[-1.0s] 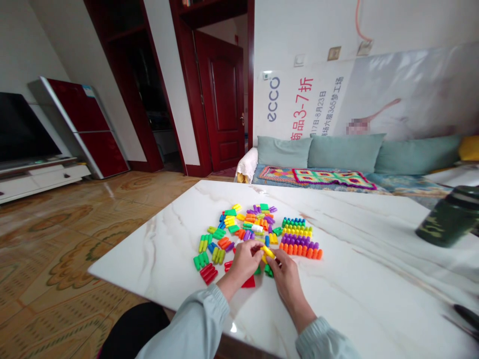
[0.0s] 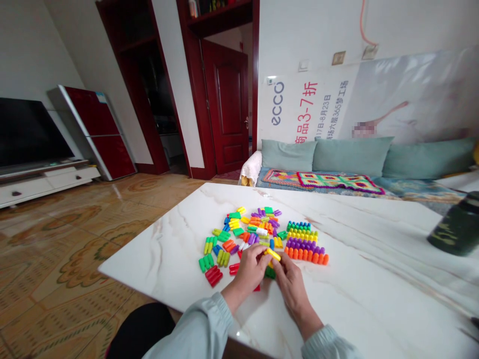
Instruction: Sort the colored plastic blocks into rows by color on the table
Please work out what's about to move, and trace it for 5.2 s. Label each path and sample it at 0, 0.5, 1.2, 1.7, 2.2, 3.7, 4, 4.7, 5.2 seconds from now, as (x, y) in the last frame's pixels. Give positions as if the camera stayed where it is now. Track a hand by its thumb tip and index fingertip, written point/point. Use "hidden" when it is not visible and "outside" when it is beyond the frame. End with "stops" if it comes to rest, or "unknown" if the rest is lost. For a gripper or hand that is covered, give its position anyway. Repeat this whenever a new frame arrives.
yellow plastic block: (272, 254) (260, 251) stops
red plastic block: (257, 288) (257, 288) (257, 288) (257, 288) (257, 288) (253, 269) (296, 265) (292, 258) (292, 258)
green plastic block: (259, 272) (259, 272) (259, 272) (259, 272) (264, 264) (272, 267) stops
left hand: (269, 254)/(272, 251) (247, 238)/(254, 231) (234, 226)/(238, 224) (237, 293)/(242, 285) (250, 275)/(250, 258) (240, 261)/(244, 246) (241, 260)/(244, 247) stops
right hand: (274, 258)/(270, 258) (274, 256)/(272, 255) (274, 256)/(271, 256) (273, 258)/(272, 258) (267, 271)/(269, 263) (261, 274)/(255, 276) (305, 267)/(298, 266) (300, 263)/(299, 264) (296, 269)/(299, 277)

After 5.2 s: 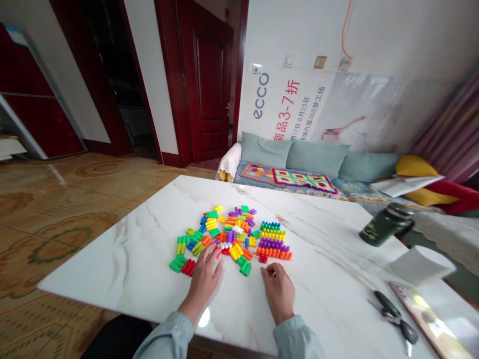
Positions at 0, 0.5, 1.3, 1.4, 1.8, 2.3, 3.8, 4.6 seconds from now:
red plastic block: (189, 267) (191, 269) (251, 268) (253, 268) (277, 261) stops
left hand: (220, 262)/(222, 249) (192, 269)/(193, 261) (249, 266)/(248, 262) (252, 266)/(251, 261) (234, 269)/(240, 267) (234, 270)/(241, 268) (212, 262)/(216, 249) (237, 237)/(239, 227)
right hand: (265, 268)/(267, 274) (263, 269)/(266, 276) (253, 279)/(251, 273) (256, 275)/(253, 270) (282, 266)/(283, 263) (281, 264)/(281, 260) (260, 272)/(258, 277) (260, 272)/(256, 277)

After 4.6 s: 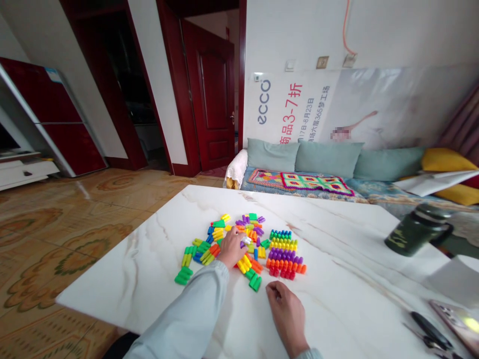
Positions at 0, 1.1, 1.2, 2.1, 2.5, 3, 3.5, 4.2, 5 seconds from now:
white plastic block: (246, 240) (263, 286) (263, 287) (283, 282) (303, 279) (299, 280) (283, 280) stops
purple plastic block: (242, 244) (250, 302) (251, 305) (244, 284) (244, 284) (244, 284) (244, 284) (241, 279) (237, 251)
left hand: (246, 247)/(247, 236) (261, 286)/(261, 289) (261, 289)/(264, 289) (243, 269)/(244, 267) (244, 269)/(245, 268) (244, 269)/(245, 269) (244, 269)/(245, 268) (240, 265)/(240, 268) (225, 261)/(228, 251)
right hand: (271, 287)/(267, 292) (263, 291)/(263, 277) (261, 292)/(263, 281) (282, 285)/(285, 276) (304, 282)/(309, 278) (302, 284)/(304, 279) (285, 283)/(289, 280) (247, 285)/(245, 273) (242, 260)/(244, 246)

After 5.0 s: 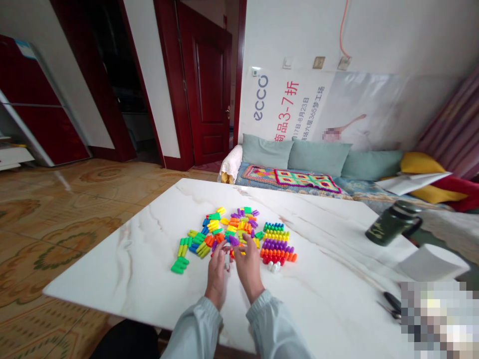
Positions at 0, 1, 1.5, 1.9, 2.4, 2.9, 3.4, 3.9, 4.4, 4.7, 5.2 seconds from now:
white plastic block: (228, 261) (295, 271) (293, 269) (289, 267) (288, 267) stops
white plastic block: (225, 248) (225, 248) (225, 248) (225, 248) (225, 248) (225, 248) (221, 245) (266, 282) (283, 275) stops
left hand: (222, 251)/(224, 241) (235, 260)/(240, 248) (236, 259)/(241, 249) (236, 259)/(242, 250) (235, 258)/(241, 250) (223, 252)/(220, 242) (220, 248)/(222, 242) (260, 282)/(267, 280) (249, 270)/(255, 266) stops
right hand: (238, 250)/(240, 237) (290, 273)/(295, 270) (292, 273)/(293, 266) (288, 272)/(290, 275) (289, 270)/(288, 265) (292, 274)/(295, 268) (291, 270)/(295, 266) (267, 286)/(264, 279) (286, 274)/(282, 270) (285, 274)/(282, 270) (283, 277)/(284, 272)

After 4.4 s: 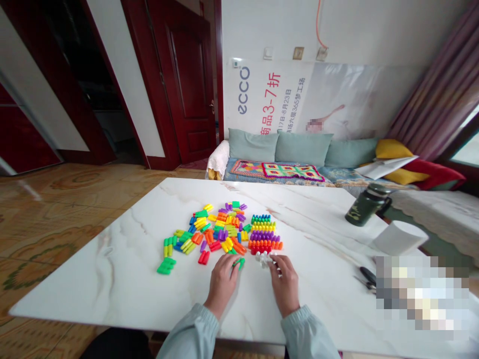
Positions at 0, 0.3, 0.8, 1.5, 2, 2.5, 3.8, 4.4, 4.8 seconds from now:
green plastic block: hidden hidden hidden hidden (209, 228) (208, 252) hidden hidden (214, 244)
left hand: (237, 262)/(242, 257) (236, 263)/(242, 258) (237, 262)/(244, 260) (228, 259)/(234, 253) (217, 240)/(216, 230) (214, 248)/(219, 250) (213, 248)/(223, 245) (216, 224)/(224, 221) (222, 259)/(223, 245)
right hand: (272, 262)/(269, 258) (271, 262)/(269, 258) (268, 265)/(269, 260) (239, 260)/(237, 265) stops

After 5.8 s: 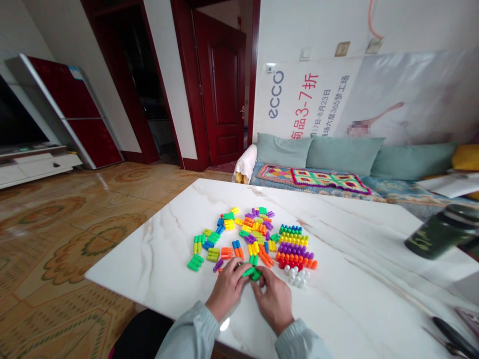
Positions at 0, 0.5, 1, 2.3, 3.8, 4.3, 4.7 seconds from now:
green plastic block: (249, 271) (249, 267) (245, 264) (243, 260) (243, 260) (243, 260) hidden
small red plastic block: hidden hidden hidden hidden hidden (236, 248) (242, 277)
left hand: (247, 275)/(256, 265) (240, 271)/(250, 258) (247, 278)/(257, 267) (232, 230)/(239, 220) (232, 220)/(235, 213) (238, 249)/(243, 249) (243, 281)/(247, 272)
right hand: (258, 281)/(255, 271) (259, 280)/(257, 275) (259, 280)/(254, 272) (261, 277)/(256, 274) (262, 275)/(257, 276) (252, 277)/(255, 270) (252, 283)/(248, 279)

